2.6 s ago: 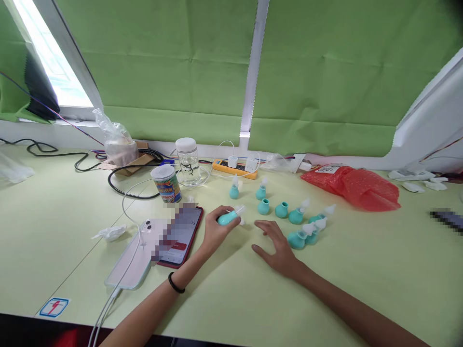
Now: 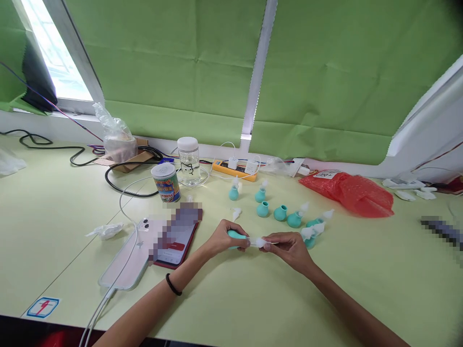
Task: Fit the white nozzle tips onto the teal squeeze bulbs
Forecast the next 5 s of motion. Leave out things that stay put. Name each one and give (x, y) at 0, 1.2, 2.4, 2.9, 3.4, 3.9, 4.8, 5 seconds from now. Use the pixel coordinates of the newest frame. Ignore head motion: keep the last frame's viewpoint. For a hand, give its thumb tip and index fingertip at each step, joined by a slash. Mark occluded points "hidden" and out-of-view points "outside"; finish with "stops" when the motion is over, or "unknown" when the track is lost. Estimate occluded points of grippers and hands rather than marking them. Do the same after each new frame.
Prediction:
teal squeeze bulb: (237, 236) (253, 200) (252, 204) stops
white nozzle tip: (260, 242) (258, 190) (255, 191) stops
left hand: (251, 245)/(250, 242) (259, 200)/(258, 198) (222, 209)/(227, 205) (232, 230)/(232, 229) (239, 238)/(242, 235) (248, 244)/(249, 238) (249, 252)/(255, 241) (251, 256)/(254, 242)
right hand: (265, 248)/(260, 241) (259, 253)/(255, 249) (256, 254)/(253, 245) (258, 247)/(254, 242) (253, 247)/(250, 242) (253, 249)/(248, 245) (255, 245)/(250, 244) (256, 245)/(251, 244)

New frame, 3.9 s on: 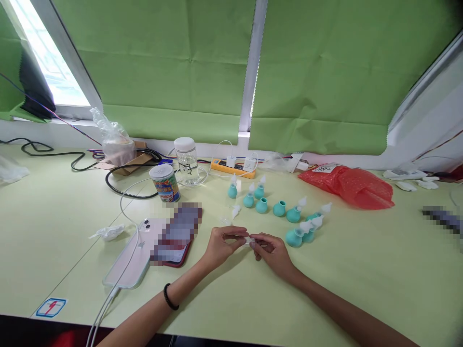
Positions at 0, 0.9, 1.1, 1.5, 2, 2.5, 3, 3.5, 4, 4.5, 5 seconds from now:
teal squeeze bulb: (262, 205) (262, 205) (262, 205) (262, 205) (262, 210) (262, 215) (241, 239) (235, 243) (239, 247) (256, 236) (266, 249)
clear plastic connector: (249, 240) (251, 242) (250, 244) (250, 241) (263, 247) (273, 237) (258, 236) (254, 248) (254, 246) (272, 229) (265, 232)
left hand: (247, 240)/(248, 234) (248, 248)/(254, 237) (251, 251)/(252, 238) (251, 250)/(255, 237) (267, 208)/(263, 199) (264, 218)/(261, 214) (250, 240)/(250, 237) (251, 258)/(248, 244) (252, 257)/(249, 244) (239, 228)/(246, 215) (228, 221)/(235, 216)
right hand: (252, 245)/(248, 241) (254, 241)/(249, 240) (255, 240)/(250, 240) (256, 240)/(252, 239) (267, 240)/(266, 246) (281, 234)/(276, 234) (268, 237)/(263, 235) (261, 257)/(251, 246) (257, 249)/(253, 255) (268, 233)/(267, 229) (264, 235)/(259, 229)

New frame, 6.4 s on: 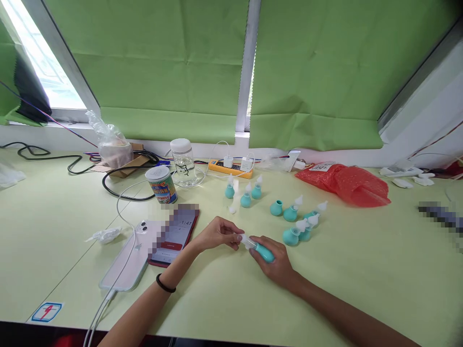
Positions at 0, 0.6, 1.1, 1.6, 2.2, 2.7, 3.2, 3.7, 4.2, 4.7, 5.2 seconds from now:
teal squeeze bulb: (265, 254) (267, 244) (266, 252) (265, 253) (265, 258) (259, 242) (207, 191) stops
white nozzle tip: (244, 238) (247, 234) (245, 230) (244, 233) (243, 233) (241, 222) (205, 177) stops
clear plastic connector: (250, 244) (253, 237) (251, 236) (250, 240) (250, 240) (246, 229) hidden hidden hidden hidden hidden
clear plastic connector: (222, 223) (222, 223) (222, 223) (222, 223) (222, 223) (222, 223) (222, 223) (222, 223) (217, 229) (251, 233) (256, 235)
left hand: (242, 239)/(245, 237) (244, 231)/(247, 231) (244, 226)/(243, 230) (245, 230)/(244, 235) (246, 230)/(245, 234) (242, 216)/(241, 220) (209, 177)/(209, 179) (227, 206)/(227, 204) (217, 229)/(219, 230) (245, 237)/(248, 239) (256, 247)/(259, 248)
right hand: (253, 252)/(249, 242) (256, 243)/(250, 233) (255, 235)/(248, 240) (254, 243)/(245, 237) (254, 241)/(244, 240) (255, 244)/(250, 226) (250, 246)/(249, 235) (249, 247)/(248, 238) (248, 249)/(247, 240) (252, 238)/(250, 228) (257, 232)/(257, 229)

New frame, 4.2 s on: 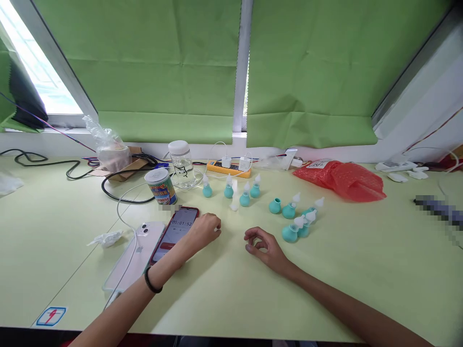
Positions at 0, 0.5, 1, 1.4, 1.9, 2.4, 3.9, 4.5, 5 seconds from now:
teal squeeze bulb: (275, 206) (275, 206) (275, 206) (275, 206) (275, 206) (275, 206) (275, 206) (274, 204) (239, 237)
clear plastic connector: (216, 228) (250, 231) (255, 233) (251, 233) (252, 236) (252, 238) (251, 239) (251, 249) (255, 235)
left hand: (217, 229)/(219, 229) (245, 236)/(248, 238) (255, 244)/(258, 245) (249, 232)/(251, 234) (249, 233)/(249, 235) (249, 236)/(250, 237) (246, 221)/(246, 229) (274, 207)/(271, 201) (238, 231)/(240, 237)
right hand: (248, 246)/(247, 238) (251, 236)/(249, 227) (256, 230)/(256, 227) (256, 233)/(253, 225) (255, 235)/(256, 231) (253, 238)/(260, 238) (255, 235)/(259, 236) (249, 251)/(247, 243) (256, 239)/(252, 232)

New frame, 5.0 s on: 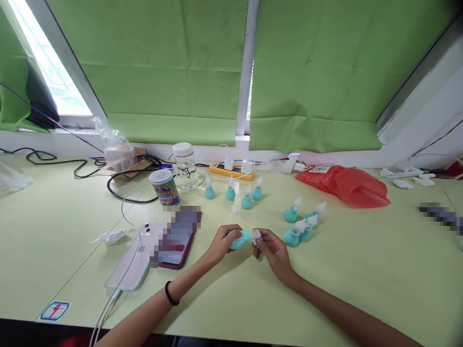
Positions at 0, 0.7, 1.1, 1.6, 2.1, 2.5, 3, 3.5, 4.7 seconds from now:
teal squeeze bulb: (240, 239) (236, 245) (237, 248) (242, 256) (248, 239) (264, 252) (261, 249) (263, 253) (271, 262)
white nozzle tip: (235, 208) (235, 208) (235, 208) (235, 208) (235, 208) (238, 220) (242, 236) (240, 241) (243, 247)
clear plastic connector: (256, 237) (255, 249) (253, 251) (258, 257) (265, 233) (265, 232) (252, 238) (250, 245) (253, 251)
left hand: (240, 233)/(241, 239) (247, 259)/(243, 253) (250, 260)/(246, 257) (252, 268)/(250, 259) (254, 243)/(249, 224) (235, 223)/(241, 217) (244, 241)/(242, 233) (245, 244)/(246, 240) (248, 252)/(253, 250)
right hand: (258, 241)/(253, 235) (254, 255)/(249, 249) (257, 257)/(246, 251) (256, 261)/(249, 257) (259, 235)/(255, 231) (260, 231)/(259, 233) (253, 249)/(249, 235) (251, 253)/(246, 241) (253, 256)/(253, 261)

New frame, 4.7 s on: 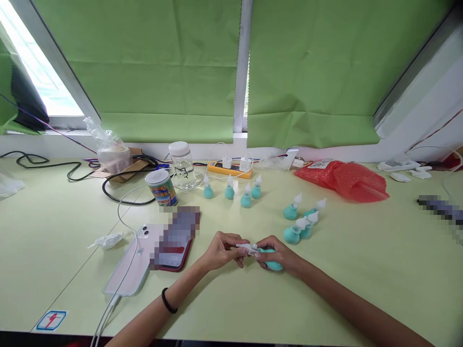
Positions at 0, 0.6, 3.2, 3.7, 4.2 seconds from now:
teal squeeze bulb: (272, 261) (257, 238) (251, 214) stops
white nozzle tip: (244, 248) (255, 214) (254, 200) stops
clear plastic connector: (254, 251) (256, 225) hidden hidden hidden
left hand: (249, 253)/(254, 249) (235, 229)/(240, 220) unknown
right hand: (254, 257)/(254, 261) (256, 229)/(253, 224) unknown

